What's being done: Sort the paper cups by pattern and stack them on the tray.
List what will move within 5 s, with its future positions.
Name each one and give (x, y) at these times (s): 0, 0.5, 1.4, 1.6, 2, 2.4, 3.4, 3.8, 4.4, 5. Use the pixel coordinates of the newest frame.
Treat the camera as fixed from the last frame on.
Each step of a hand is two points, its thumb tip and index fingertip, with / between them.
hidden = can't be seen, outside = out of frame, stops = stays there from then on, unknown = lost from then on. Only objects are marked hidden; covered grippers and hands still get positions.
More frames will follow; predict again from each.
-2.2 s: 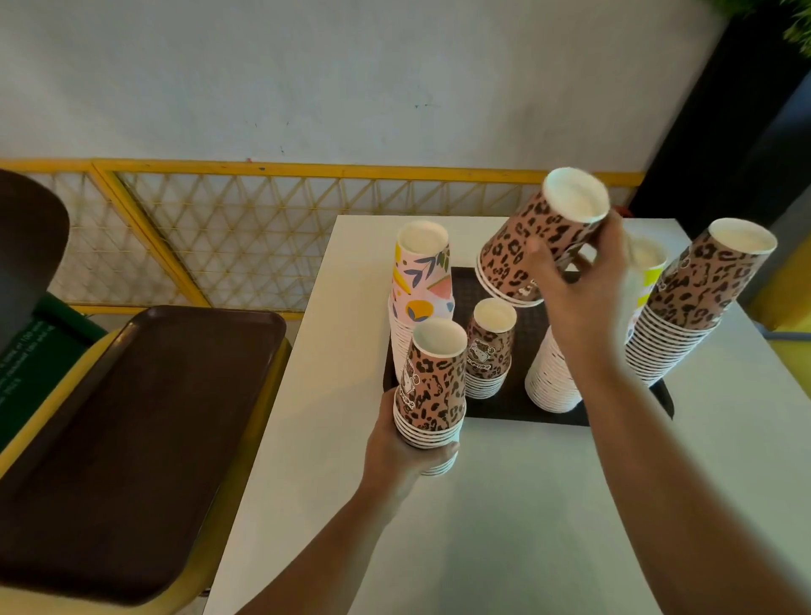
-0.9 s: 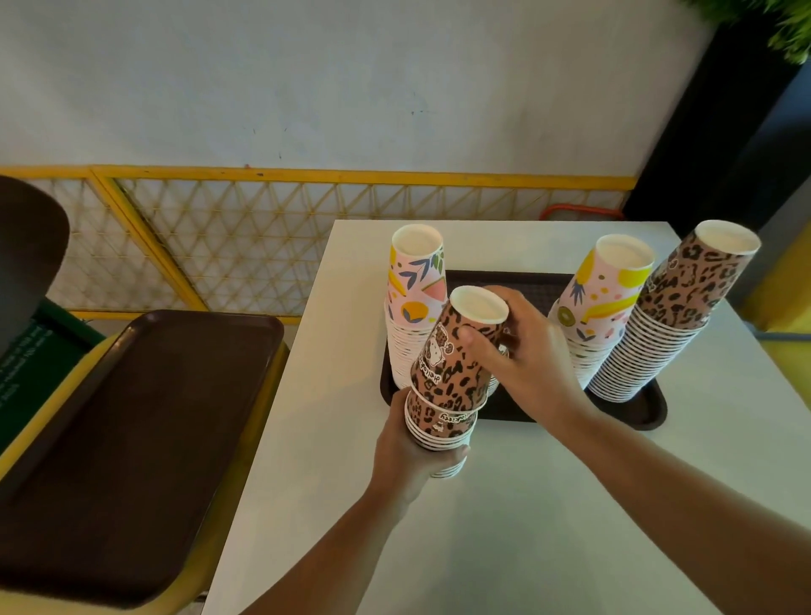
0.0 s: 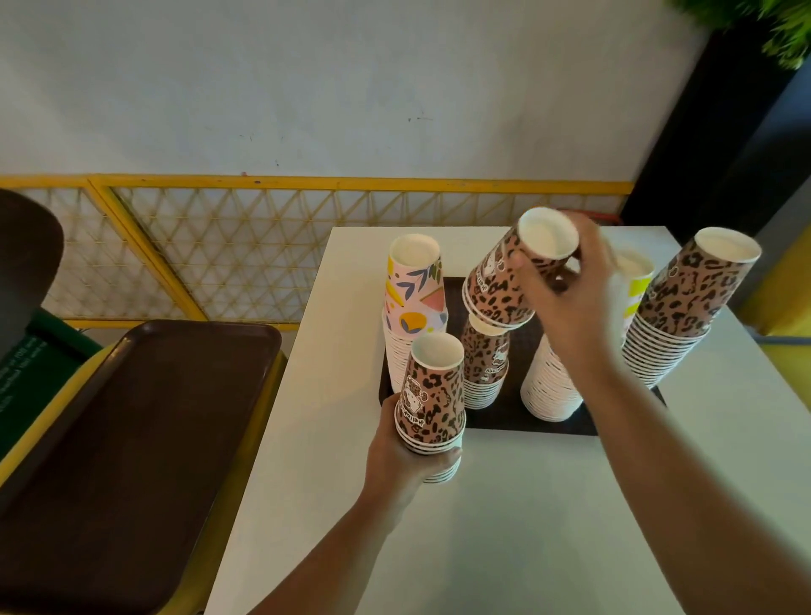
handful of leopard-print cups: (431, 403) (442, 396) (440, 408) (440, 404) (445, 421) (451, 445) (449, 398) (454, 423) (449, 405) (448, 397)
leopard-print cups: hidden hidden (522, 256) (496, 296) hidden hidden hidden hidden hidden hidden
leopard-print cups: hidden hidden hidden hidden (447, 387) (464, 376) hidden hidden hidden hidden
leopard-print cups: hidden hidden hidden hidden hidden hidden hidden (456, 385) (536, 232) hidden
left hand: (465, 458)/(423, 397) (478, 455)/(435, 388) (475, 459)/(433, 395) (474, 457)/(432, 393) (481, 453)/(442, 393) (490, 463)/(445, 397) (484, 452)/(439, 391) (492, 461)/(448, 387) (485, 457)/(438, 392) (478, 450)/(436, 388)
right hand: (516, 249)/(552, 218) (469, 331)/(496, 283) (516, 241)/(555, 210) (486, 285)/(523, 252) (432, 386)/(460, 324) (452, 370)/(469, 317) (484, 315)/(521, 275) (438, 387)/(468, 331) (528, 222)/(572, 182) (473, 324)/(524, 277)

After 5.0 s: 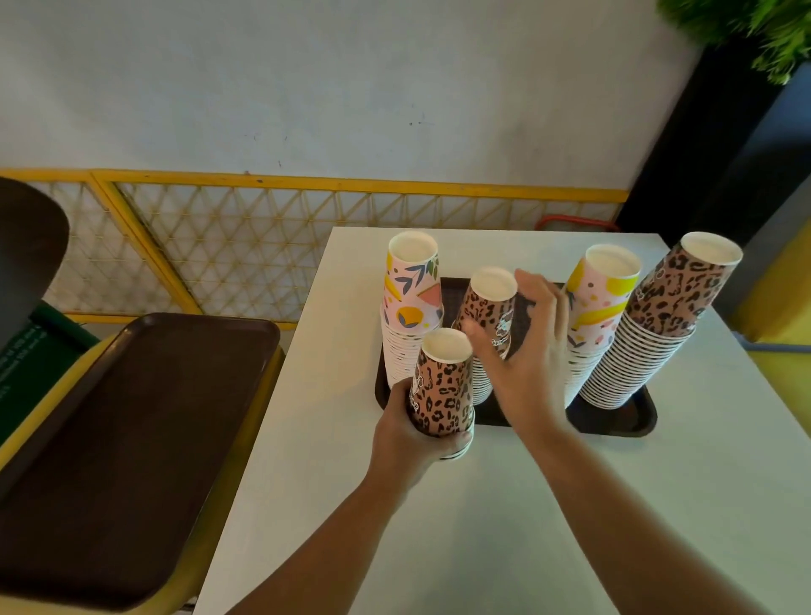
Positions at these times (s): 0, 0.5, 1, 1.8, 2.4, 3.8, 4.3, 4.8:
handful of leopard-print cups: (442, 391) (446, 421) (445, 391) (442, 379) (447, 406) (506, 238) hidden hidden
leopard-print cup stack: (485, 323) (485, 323) (485, 323) (485, 323) hidden (489, 325) (491, 299) (500, 307)
leopard-print cups: hidden (450, 375) (521, 229) hidden hidden hidden hidden hidden
left hand: (470, 442)/(431, 381) (475, 449)/(436, 372) (471, 448)/(430, 382) (469, 433)/(430, 372) (476, 445)/(435, 379) (503, 306)/(457, 262) (515, 334)/(463, 275) (525, 334)/(463, 282)
right hand: (467, 318)/(517, 274) (428, 374)/(461, 321) (505, 221)/(558, 188) (445, 361)/(484, 317) (470, 309)/(498, 275) (490, 228)/(545, 166) (484, 274)/(537, 215) (560, 384)/(625, 334)

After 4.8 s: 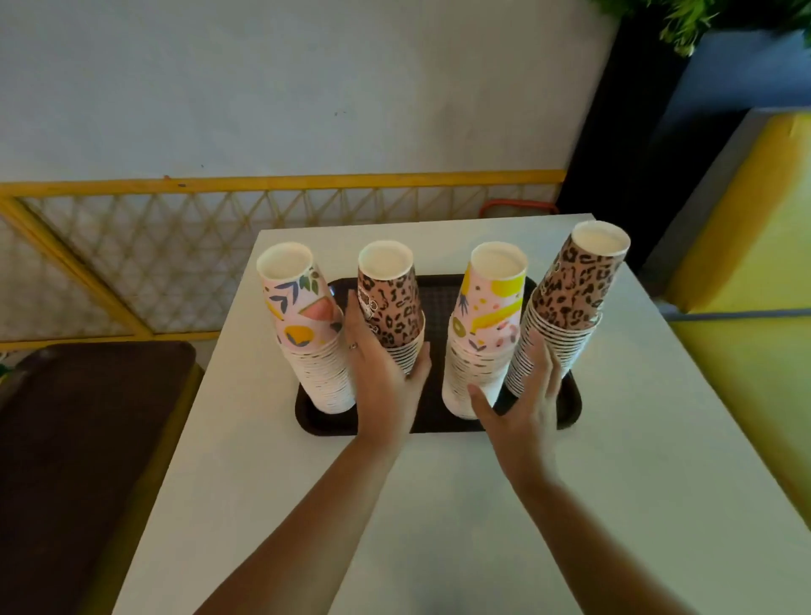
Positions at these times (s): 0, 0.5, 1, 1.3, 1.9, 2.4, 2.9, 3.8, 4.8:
leopard-print cup stack: (393, 317) (394, 316) (401, 295) (405, 289) (403, 300) (412, 306) (463, 326) (469, 330) (469, 328)
pink banana-print cup stack: (484, 330) (480, 317) (461, 274) (459, 262) (457, 252) (457, 252) (457, 252) (457, 247) (404, 265)
pink watermelon-print cup stack: (308, 327) (308, 327) (308, 327) (308, 327) (308, 327) (311, 311) (325, 279) stops
left hand: (428, 341)/(356, 292) (426, 328)/(358, 287) (430, 314)/(369, 272) (433, 308)/(373, 268) (356, 369)/(272, 337) (349, 337)/(297, 291) (356, 302)/(312, 263) (464, 294)/(446, 245) (476, 409)/(427, 350)
right hand: (470, 388)/(530, 332) (453, 374)/(501, 324) (441, 326)/(484, 284) (436, 312)/(477, 273) (396, 353)/(442, 299) (381, 350)/(431, 303) (421, 369)/(477, 322) (537, 352)/(616, 312) (517, 354)/(582, 310)

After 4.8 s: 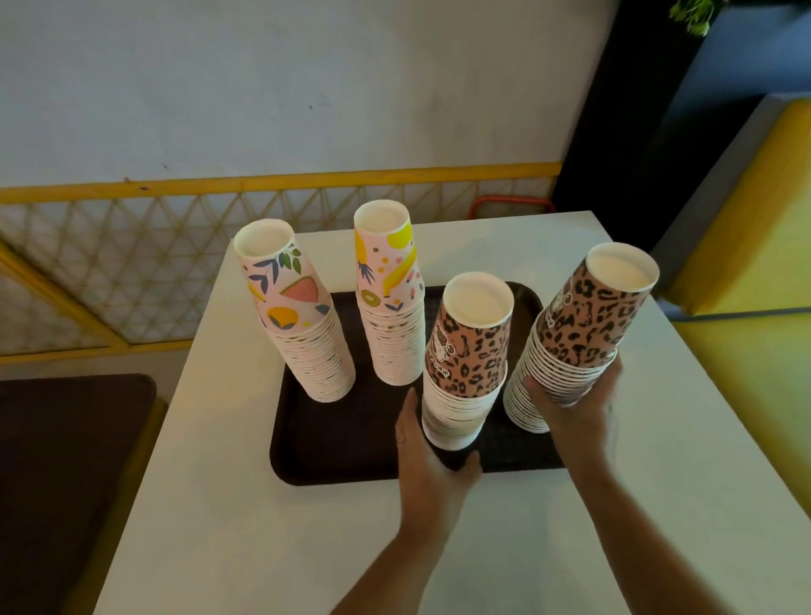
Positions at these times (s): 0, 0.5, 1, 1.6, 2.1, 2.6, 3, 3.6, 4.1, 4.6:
leopard-print cup stack: (465, 361) (480, 320) (475, 268) (465, 236) stops
leopard-print cup stack: (578, 337) (570, 307) (552, 259) (534, 230) stops
pink banana-print cup stack: (390, 294) (390, 294) (390, 294) (390, 294) (390, 294) (390, 294) (393, 266) (395, 242) stops
pink watermelon-print cup stack: (295, 312) (295, 312) (295, 312) (295, 312) (295, 312) (295, 312) (303, 274) (306, 244) (300, 244) (300, 244)
left hand: (476, 454)/(417, 385) (504, 379)/(448, 339) (502, 326)/(449, 292) (487, 292)/(436, 264) (490, 334)/(439, 301) (352, 374)/(279, 351) (345, 340)/(300, 308) (342, 311)/(301, 281) (374, 332)/(343, 309) (401, 310)/(368, 277)
right hand: (521, 386)/(593, 335) (521, 362)/(577, 306) (512, 322)/(559, 269) (504, 303)/(535, 260) (512, 312)/(552, 277) (395, 383)/(426, 323) (382, 347)/(422, 302) (392, 323)/(426, 289) (446, 327)/(483, 306) (441, 321)/(482, 299)

